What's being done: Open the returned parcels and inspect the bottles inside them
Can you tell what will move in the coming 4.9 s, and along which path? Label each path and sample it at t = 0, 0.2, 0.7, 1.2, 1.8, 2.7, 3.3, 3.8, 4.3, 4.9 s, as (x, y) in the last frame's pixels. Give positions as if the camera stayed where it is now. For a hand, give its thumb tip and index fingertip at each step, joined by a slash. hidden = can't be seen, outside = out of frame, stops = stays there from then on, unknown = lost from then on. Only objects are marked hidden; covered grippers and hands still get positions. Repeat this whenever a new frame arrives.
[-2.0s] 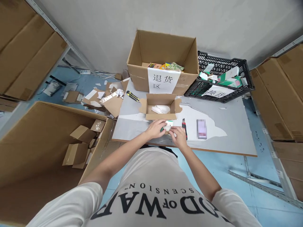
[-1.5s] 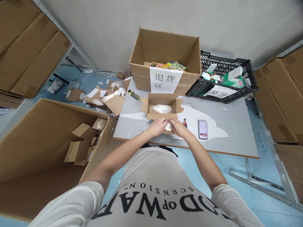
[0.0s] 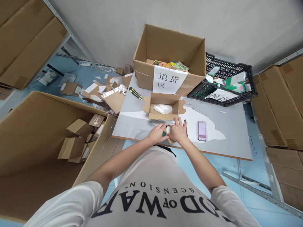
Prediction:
green and white product box: (167, 132) (166, 132) (167, 130) (167, 131) (166, 129) hidden hidden (176, 132) stops
cream insulated bottle: (169, 129) (168, 129) (170, 128) (172, 128) (198, 120) (187, 116) (184, 118) (186, 121) (185, 123) (183, 125)
left hand: (169, 137)/(167, 125) (170, 140)/(167, 124) (169, 136)/(168, 123) (167, 135)/(166, 125) (167, 137)/(159, 123) unknown
right hand: (167, 134)/(171, 128) (167, 135)/(171, 127) (169, 134)/(173, 127) (169, 133)/(175, 125) (212, 127)/(212, 113) (190, 131)/(178, 127) (183, 131)/(190, 122) (188, 131)/(194, 123) (192, 133)/(191, 125) (187, 133)/(192, 125)

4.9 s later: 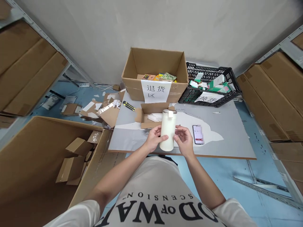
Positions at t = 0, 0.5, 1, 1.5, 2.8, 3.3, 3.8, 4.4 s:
cream insulated bottle: (168, 130) (173, 132) (170, 131) (168, 130) (167, 133) (163, 130) (163, 134) (162, 136)
left hand: (169, 138)/(165, 127) (171, 142)/(165, 129) (163, 148)/(165, 138) (167, 148)/(160, 135) (162, 141)/(158, 126) (163, 144)/(161, 128) (163, 143)/(161, 128) (160, 143)/(160, 128)
right hand: (173, 137)/(178, 129) (175, 132)/(180, 129) (180, 131)/(180, 127) (172, 115)/(176, 113) (174, 136)/(172, 128) (170, 133)/(169, 124) (167, 140)/(166, 132) (165, 143)/(161, 133)

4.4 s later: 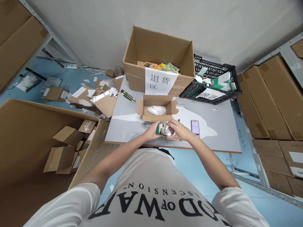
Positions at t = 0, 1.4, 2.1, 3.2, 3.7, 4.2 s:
green and white product box: (160, 129) (161, 128) (166, 127) (166, 126) (184, 121) (239, 53)
left hand: (162, 137)/(163, 122) (161, 135)/(162, 121) (162, 127)/(163, 122) (161, 133)/(161, 123) (149, 120)/(151, 113) (151, 121)/(153, 116)
right hand: (169, 138)/(165, 127) (165, 128)/(160, 125) (167, 133)/(167, 123) (165, 133)/(164, 129) (182, 129)/(183, 125) (234, 62)/(243, 59)

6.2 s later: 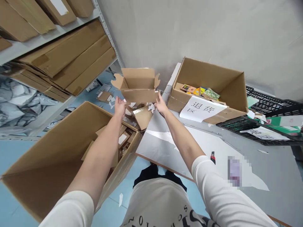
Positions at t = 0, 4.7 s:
right hand: (153, 106)/(157, 94) outside/(229, 222)

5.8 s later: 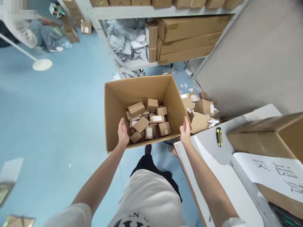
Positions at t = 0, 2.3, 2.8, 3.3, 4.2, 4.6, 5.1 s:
long taped cardboard parcel: (136, 109) (134, 107) (145, 97) (221, 167) (260, 225) (250, 212) (241, 206)
right hand: (181, 126)/(185, 117) (141, 109)/(143, 109) (156, 106)/(160, 105) (223, 195)/(226, 187) outside outside outside/(239, 226)

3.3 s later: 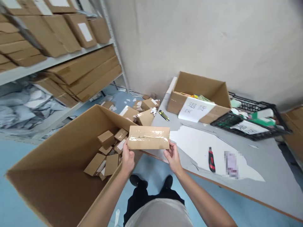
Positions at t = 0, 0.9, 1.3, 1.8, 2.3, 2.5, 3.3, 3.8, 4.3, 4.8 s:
long taped cardboard parcel: (149, 137) (200, 143) (197, 141) (196, 142) (192, 143) (192, 143) (197, 146) (194, 145) (194, 144) (192, 145)
left hand: (132, 152)/(130, 139) (186, 148)/(180, 139) (183, 146)/(180, 137) (184, 149)/(178, 140) (179, 149)/(176, 142) (180, 149)/(177, 143) (183, 143)/(180, 139) (183, 145)/(179, 140) (182, 145)/(178, 141) (180, 153)/(177, 146)
right hand: (166, 151)/(168, 144) (212, 157)/(210, 153) (208, 155)/(208, 153) (205, 158)/(206, 154) (201, 160)/(204, 153) (201, 159)/(201, 153) (207, 154)/(205, 154) (205, 151)/(203, 151) (205, 153)/(202, 152) (202, 163)/(202, 155)

